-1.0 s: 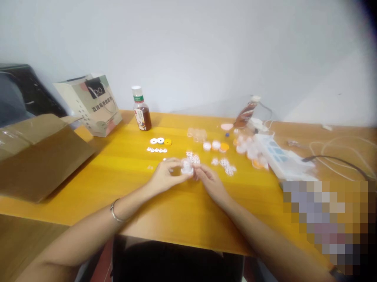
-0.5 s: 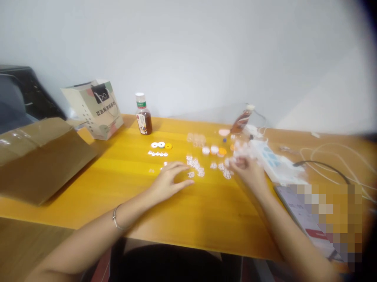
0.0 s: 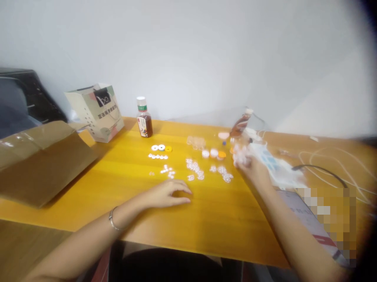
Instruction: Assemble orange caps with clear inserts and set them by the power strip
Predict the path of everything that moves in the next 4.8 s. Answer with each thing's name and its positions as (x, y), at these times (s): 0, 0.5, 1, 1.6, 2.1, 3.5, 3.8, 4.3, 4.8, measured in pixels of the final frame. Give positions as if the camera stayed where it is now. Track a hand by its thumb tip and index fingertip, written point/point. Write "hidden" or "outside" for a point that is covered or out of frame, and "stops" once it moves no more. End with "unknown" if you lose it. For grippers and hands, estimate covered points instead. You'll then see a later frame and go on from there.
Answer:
small white plastic insert: (150, 156) (150, 156) (150, 156) (150, 156) (150, 156) (184, 188) stops
left hand: (189, 202)/(195, 196) (186, 208)/(186, 206) (185, 209)/(185, 207) (186, 209)/(186, 208) (146, 151)/(148, 145) (185, 188)/(185, 188) (184, 188)/(185, 188) (183, 185)/(185, 180) (157, 149)/(155, 146)
right hand: (238, 162)/(244, 158) (203, 201)/(210, 209) (202, 199)/(210, 208) (199, 196)/(205, 204) (197, 195)/(203, 203) (194, 188)/(200, 195) stops

